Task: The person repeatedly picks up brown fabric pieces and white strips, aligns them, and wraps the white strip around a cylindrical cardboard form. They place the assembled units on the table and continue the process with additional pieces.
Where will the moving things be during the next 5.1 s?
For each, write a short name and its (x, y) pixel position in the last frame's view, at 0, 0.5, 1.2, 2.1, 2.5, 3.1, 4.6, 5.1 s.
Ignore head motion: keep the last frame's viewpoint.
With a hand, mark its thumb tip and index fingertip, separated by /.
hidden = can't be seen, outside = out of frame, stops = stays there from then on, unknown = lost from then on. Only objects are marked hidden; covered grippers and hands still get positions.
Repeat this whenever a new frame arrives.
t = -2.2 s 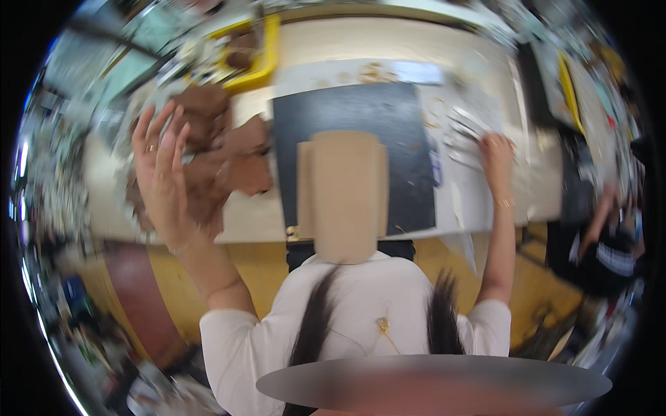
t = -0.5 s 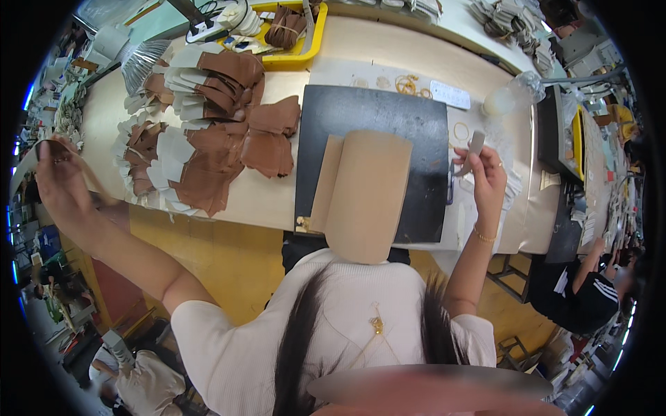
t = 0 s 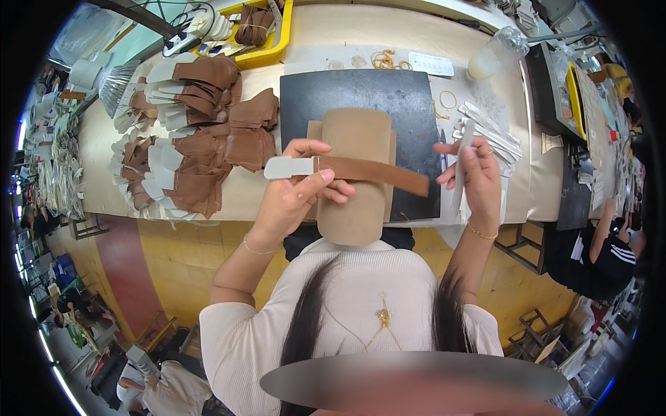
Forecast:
brown fabric strip with grey tip: (352, 170) (361, 164) (376, 160) (363, 175) (370, 178) (369, 180) (366, 180) (390, 176)
white strip: (462, 164) (444, 160) (377, 170) (371, 169) (373, 171) (367, 175) (364, 174) (390, 169)
left hand: (329, 167)/(327, 148) (329, 166)/(334, 152) (324, 143)/(349, 149) (342, 166)/(349, 153) (337, 165)/(342, 154) (336, 165)/(336, 149) (316, 167)/(321, 151) (316, 165)/(319, 156)
right hand: (465, 146)/(455, 142) (445, 141)/(435, 139) (383, 166)/(392, 167) (376, 167)/(384, 163) (388, 169)/(397, 167) (386, 170)/(405, 171) (424, 149)/(424, 162) (334, 222)/(336, 165)

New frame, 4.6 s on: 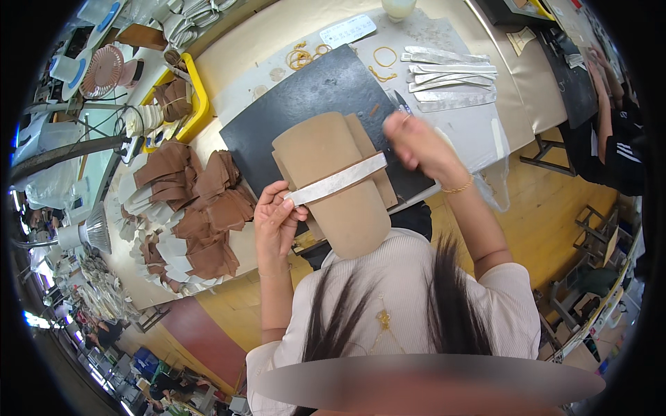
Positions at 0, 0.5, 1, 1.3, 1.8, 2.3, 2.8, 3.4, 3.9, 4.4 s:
brown fabric strip with grey tip: (340, 187) (362, 171) (337, 191) (320, 187) (287, 112) hidden hidden (132, 290) (328, 195) (334, 189)
white strip: (337, 180) (357, 165) (334, 182) (315, 176) (284, 105) stops
white strip: hidden hidden hidden hidden hidden hidden (430, 90) (411, 80) (465, 93) (330, 203)
left hand: (287, 201)/(285, 183) (287, 199)/(286, 188) (283, 201)/(282, 187) (259, 188)/(257, 170) (241, 125)/(231, 118) (182, 246)/(180, 232) (168, 282)/(167, 288) (123, 304)/(116, 296) (297, 203)/(297, 193) (291, 198)/(304, 189)
right hand: (379, 129)/(388, 140) (319, 250)/(294, 200) (396, 179)/(393, 140) (444, 107)/(440, 95) (445, 110)/(443, 102) (458, 99)/(456, 95) (437, 91)/(437, 90) (418, 81)/(413, 72) (464, 95)/(459, 82) (338, 199)/(347, 193)

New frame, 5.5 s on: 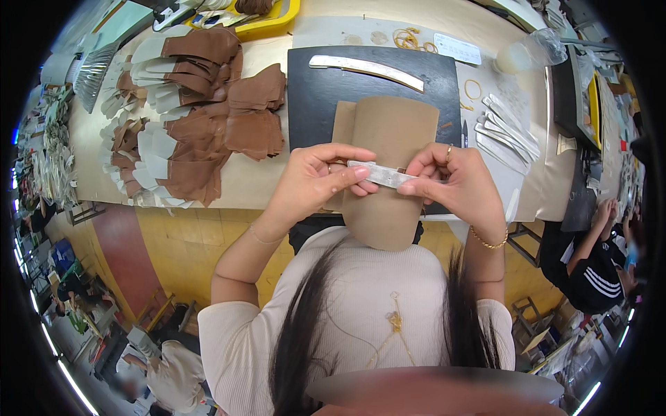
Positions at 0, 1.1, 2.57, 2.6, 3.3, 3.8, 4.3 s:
brown fabric strip with grey tip: (401, 171) (388, 173) (376, 182) (381, 178) (360, 186) (381, 169) (424, 99)
white strip: (389, 177) (390, 183) (378, 190) (382, 186) (376, 179) (385, 179) (430, 93)
left hand: (366, 170)/(371, 156) (341, 170)/(342, 143) (337, 176)/(333, 140) (339, 175)/(335, 141) (343, 170)/(329, 131) (346, 171)/(336, 134) (377, 72)/(379, 60)
right hand: (402, 183)/(412, 179) (436, 191)/(448, 192) (424, 174)/(422, 169) (431, 172)/(431, 163) (406, 248)/(402, 172) (446, 199)/(445, 150) (501, 157)/(502, 148)

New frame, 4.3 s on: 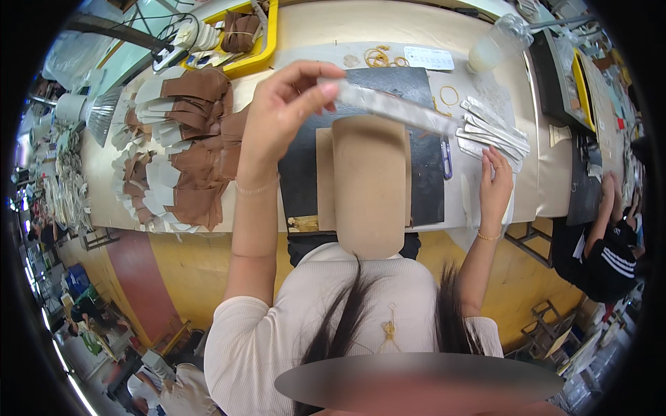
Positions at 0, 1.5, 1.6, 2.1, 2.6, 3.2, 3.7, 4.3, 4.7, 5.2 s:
brown fabric strip with grey tip: (387, 112) (325, 106) stops
white strip: (389, 106) (311, 100) stops
brown fabric strip with grey tip: hidden hidden hidden hidden hidden hidden hidden (104, 170) (377, 204) (374, 198)
white strip: hidden (484, 148) (486, 147) (493, 143) (494, 146) (492, 150) (486, 153) (497, 150) (511, 148) (359, 208)
left hand: (334, 95)/(337, 84) (128, 141)/(127, 143) (126, 146)/(124, 145) (119, 197)/(120, 201) (135, 196)/(131, 200) (131, 196)/(131, 204) (117, 214)/(121, 214) (79, 239)/(74, 229) (332, 193)/(333, 183) (320, 185)/(341, 190)
right hand: (487, 158)/(487, 149) (491, 165)/(494, 161) (495, 165)/(498, 158) (498, 161)/(504, 159) (497, 161)/(504, 161) (497, 165)/(501, 160) (490, 166)/(496, 165) (497, 162)/(501, 163) (511, 159)/(512, 157) (381, 207)/(390, 206)

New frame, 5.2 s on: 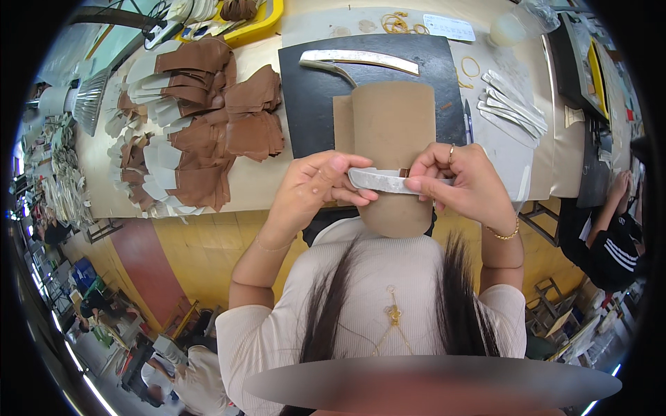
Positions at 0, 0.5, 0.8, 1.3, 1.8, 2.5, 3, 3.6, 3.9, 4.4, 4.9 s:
brown fabric strip with grey tip: (404, 173) (404, 172) (408, 172) (404, 171) (403, 172) (388, 174) (387, 175) (389, 172) (389, 166) (389, 157) hidden
white strip: (387, 183) (392, 182) (396, 183) (393, 181) (395, 183) (387, 183) (383, 184) (388, 164) (416, 152) (386, 165) (399, 78)
left hand: (345, 158)/(366, 163) (363, 178)/(367, 164) (360, 176)/(365, 165) (360, 174)/(364, 164) (345, 174)/(350, 163) (336, 170)/(339, 160) (339, 169)/(341, 162) (333, 168)/(336, 157) (341, 162)/(329, 139) (343, 162)/(337, 140) (343, 54)/(347, 46)
right hand: (412, 183)/(420, 182) (411, 182)/(419, 180) (421, 186)/(428, 178) (417, 179)/(425, 176) (430, 181)/(443, 164) (432, 171)/(439, 150) (431, 165)/(434, 161) (456, 204)/(465, 159) (375, 233)/(370, 171) (448, 172)/(443, 129) (514, 113)/(515, 99)

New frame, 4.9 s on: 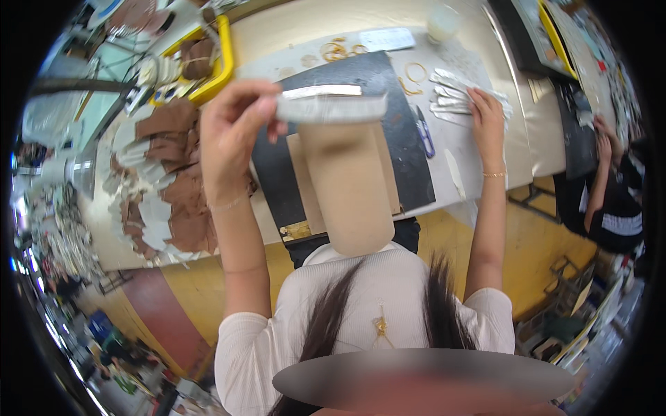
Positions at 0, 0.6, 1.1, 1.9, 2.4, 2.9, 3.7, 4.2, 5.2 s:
white strip: (331, 108) (316, 86) (308, 87) stops
white strip: hidden hidden hidden (498, 102) (483, 97) (480, 96) (453, 36) (181, 160) (290, 12)
bunch of brown fabric strips: hidden hidden hidden hidden hidden hidden (78, 220) (136, 209) (207, 109)
brown fabric strip with grey tip: hidden hidden hidden hidden hidden hidden (63, 195) (157, 123) (256, 22)
left hand: (269, 104)/(274, 94) (263, 98)/(255, 82) (190, 157)/(191, 142) (127, 175)/(124, 173) (133, 161)/(132, 159) (106, 174)/(110, 174) (72, 237)/(74, 226) (105, 241)/(112, 217) (182, 124)/(184, 122)
right hand: (473, 104)/(470, 90) (475, 99)/(472, 91) (476, 97)/(475, 91) (501, 114)/(503, 105) (486, 109)/(486, 99) (485, 108)/(486, 99) (416, 40)/(432, 40) (179, 190)/(155, 157) (263, 14)/(261, 14)

